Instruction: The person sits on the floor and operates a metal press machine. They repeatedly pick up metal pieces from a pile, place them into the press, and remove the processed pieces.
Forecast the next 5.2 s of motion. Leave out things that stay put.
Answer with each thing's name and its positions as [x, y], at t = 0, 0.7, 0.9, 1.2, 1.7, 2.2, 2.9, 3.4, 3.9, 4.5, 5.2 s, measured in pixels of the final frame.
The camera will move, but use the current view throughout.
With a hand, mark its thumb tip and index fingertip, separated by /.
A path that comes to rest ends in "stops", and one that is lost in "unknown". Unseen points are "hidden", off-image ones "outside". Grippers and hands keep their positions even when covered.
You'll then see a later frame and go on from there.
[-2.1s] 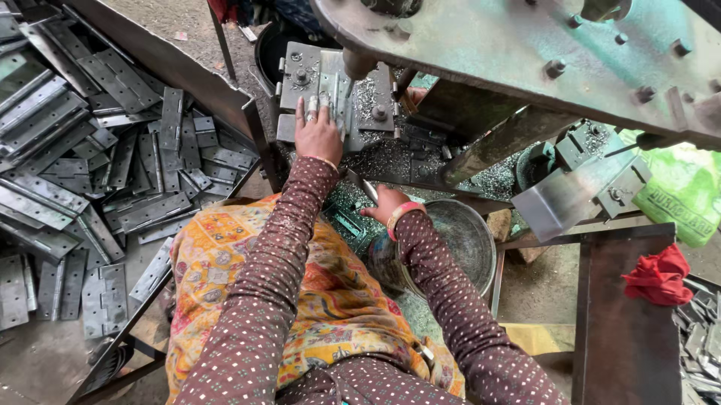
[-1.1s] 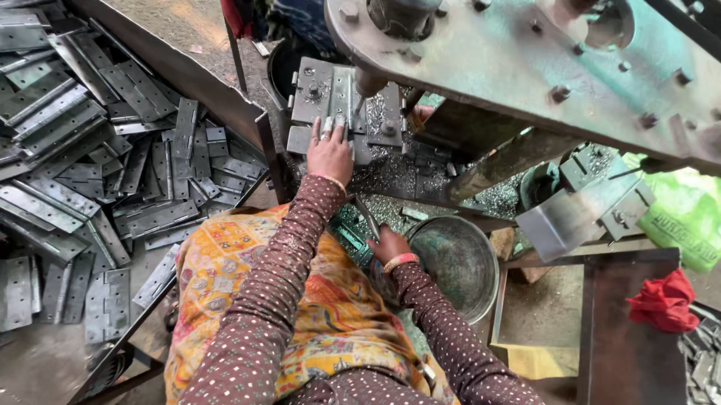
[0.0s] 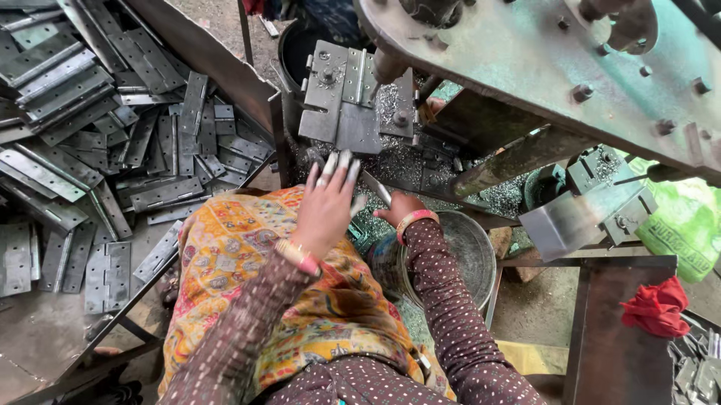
steel hinge: [194, 110] [194, 110] [194, 110] [194, 110] [201, 97] [227, 124] [338, 131] [361, 123] [356, 124] [358, 106] [361, 102]
metal lever handle: [377, 189] [377, 213] [379, 208] [381, 193] [381, 194] [378, 197] [382, 199] [379, 194] [380, 200] [381, 193] [380, 194]
left hand: [363, 195]/[354, 162] [370, 118]/[355, 112] [341, 113]/[335, 100] [219, 117]/[195, 98] [193, 119]/[190, 90] [235, 142]/[212, 118] [344, 157]/[315, 132] [356, 139]/[350, 124] [359, 149]/[349, 136] [357, 135]/[348, 129] [358, 130]/[350, 125]
right hand: [375, 215]/[394, 203] [372, 228]/[386, 227] [372, 224]/[389, 222] [380, 213]/[398, 206] [379, 214]/[398, 210] [377, 219]/[395, 212] [376, 219]/[395, 213] [376, 212]/[393, 208] [373, 220]/[391, 216] stops

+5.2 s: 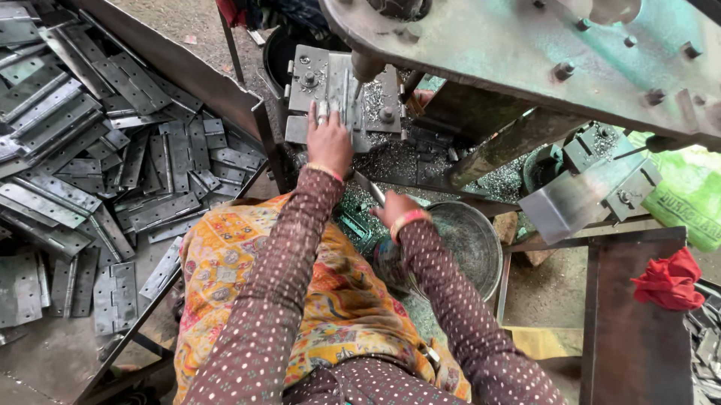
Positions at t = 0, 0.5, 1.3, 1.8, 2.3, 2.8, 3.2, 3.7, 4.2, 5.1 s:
steel hinge: [344, 101] [343, 95] [341, 100] [352, 130] [340, 128] [342, 115] [345, 107] [344, 105] [344, 87] [341, 76]
metal lever handle: [374, 191] [371, 209] [376, 190] [379, 192] [379, 191] [373, 210] [377, 192] [373, 213] [375, 215] [382, 204]
left hand: [343, 130]/[336, 125] [349, 130]/[337, 122] [354, 143]/[342, 141] [363, 142]/[354, 140] [345, 142]/[315, 121] [343, 141]/[337, 127] [349, 138]/[337, 130] [343, 139]/[335, 124] [350, 133]/[341, 121] [296, 135]/[294, 129]
right hand: [373, 216]/[390, 209] [371, 228]/[386, 223] [383, 177]/[400, 174] [391, 175]/[406, 172] [388, 177]/[403, 174] [370, 222]/[383, 216] [376, 217]/[392, 208] [373, 227]/[387, 223] [372, 230]/[384, 230] [377, 221]/[394, 217]

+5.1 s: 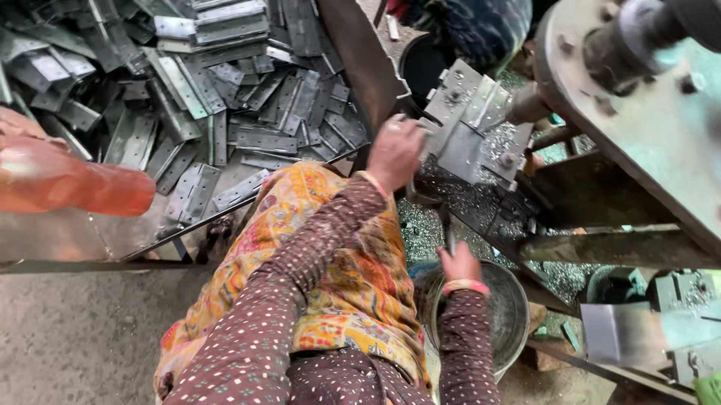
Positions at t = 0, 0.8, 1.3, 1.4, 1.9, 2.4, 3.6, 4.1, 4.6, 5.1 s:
steel hinge: [297, 101] [309, 98] [392, 120] [431, 121] [452, 153] [460, 151] [471, 129] [474, 114] [458, 160] [465, 147]
metal lever handle: [449, 235] [450, 227] [447, 226] [449, 227] [452, 226] [441, 239] [439, 241] [435, 245] [455, 230] [455, 233]
left hand: [423, 139]/[423, 132] [322, 107]/[320, 103] [376, 128]/[383, 104] [421, 130]/[427, 112] [452, 175]/[451, 159] [463, 176]/[455, 155] [460, 161]/[457, 149] [466, 140]/[459, 134] [445, 198]/[448, 180] [482, 160]/[480, 151]
right hand: [438, 249]/[454, 253] [440, 244]/[457, 249] [438, 245]/[456, 248] [439, 244]/[457, 248] [439, 242]/[457, 244] [431, 255]/[446, 258] [430, 256]/[441, 259] [429, 259]/[438, 265] [463, 225]/[480, 230] [459, 230]/[480, 230]

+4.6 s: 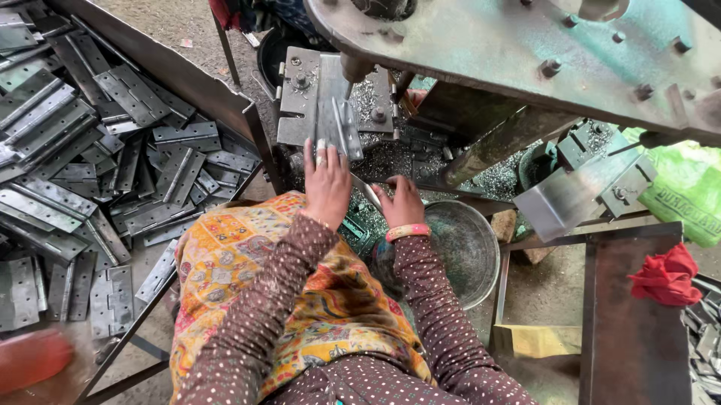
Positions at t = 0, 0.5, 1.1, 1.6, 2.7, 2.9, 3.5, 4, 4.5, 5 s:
steel hinge: [341, 129] [337, 116] [334, 136] [335, 119] [340, 105] [340, 99] [339, 87] [336, 74] stops
steel hinge: [179, 174] [179, 174] [179, 174] [179, 174] [179, 174] [179, 174] [179, 174] [179, 174] [179, 174] [196, 165]
metal lever handle: [370, 194] [370, 196] [363, 190] [367, 206] [373, 194] [369, 215] [367, 209] [369, 199] [377, 200] [376, 196]
left hand: [341, 171]/[335, 153] [346, 122]/[339, 115] [338, 162]/[321, 138] [334, 136]/[328, 121] [342, 128]/[331, 118] [338, 134]/[334, 128] [346, 130]/[337, 133] [340, 114]/[335, 117] [274, 129]/[269, 119] [219, 166]/[215, 165]
right hand: [373, 186]/[392, 181] [370, 193]/[390, 182] [366, 193]/[385, 187] [362, 225]/[383, 216] [371, 214]/[388, 212] [366, 226]/[379, 226] [367, 225]/[380, 222] [368, 218]/[386, 217] [375, 217]/[392, 213] [374, 216]/[392, 213]

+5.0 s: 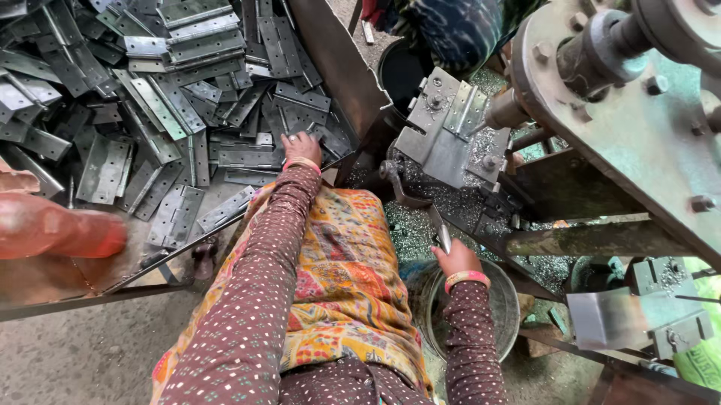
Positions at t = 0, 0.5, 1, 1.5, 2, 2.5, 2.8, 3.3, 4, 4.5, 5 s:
steel hinge: [295, 133] [326, 126] [444, 150] [453, 151] [449, 142] [457, 136] [462, 123] [462, 117] [451, 164] [435, 146] [445, 160]
left hand: [312, 141]/[308, 139] [327, 140]/[319, 128] [438, 170]/[423, 137] [440, 171]/[434, 162] [441, 169]/[427, 165] [446, 173]/[437, 158] [448, 157]/[439, 154] [450, 150]/[435, 149] [440, 200]/[436, 186] [469, 153]/[462, 150] [451, 192]/[434, 157]
right hand: [434, 248]/[450, 252] [428, 250]/[444, 253] [428, 251]/[444, 254] [426, 250]/[441, 255] [433, 243]/[449, 246] [422, 253]/[436, 256] [425, 251]/[437, 256] [428, 245]/[445, 252] [459, 226]/[470, 230] [456, 226]/[472, 227] [447, 230]/[462, 231]

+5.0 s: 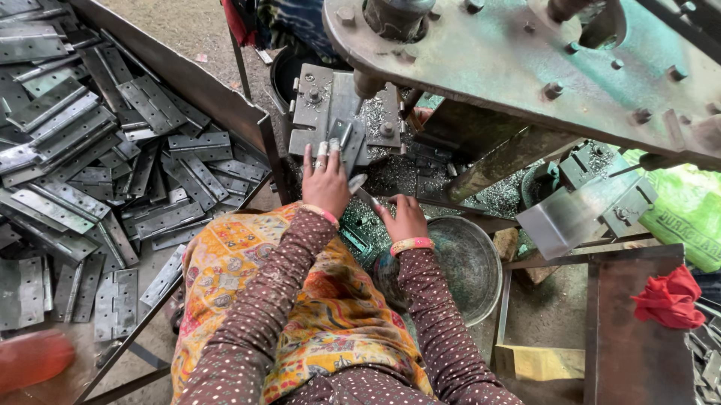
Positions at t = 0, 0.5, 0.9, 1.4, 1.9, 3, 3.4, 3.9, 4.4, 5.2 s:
steel hinge: [345, 144] [347, 129] [348, 121] [347, 116] [348, 98] [345, 87] stops
steel hinge: [168, 218] [168, 218] [168, 218] [168, 218] [168, 218] [168, 218] [164, 208] [196, 188] [330, 128] [345, 150]
metal lever handle: [371, 201] [371, 224] [376, 202] [376, 208] [372, 216] [381, 201] [381, 201] [376, 204] stops
left hand: [362, 172]/[335, 146] [351, 150]/[340, 140] [349, 143]/[339, 126] [347, 149]/[339, 137] [353, 142]/[342, 139] [169, 216]/[162, 201] [177, 224]/[170, 212] [188, 200]/[190, 197] [337, 146]/[332, 118] [352, 179]/[340, 167]
right hand: [379, 207]/[395, 202] [369, 238]/[381, 237] [376, 222]/[391, 214] [373, 226]/[390, 224] [368, 233]/[384, 232] [378, 220]/[397, 215] [379, 220]/[397, 215] [374, 223]/[392, 219] stops

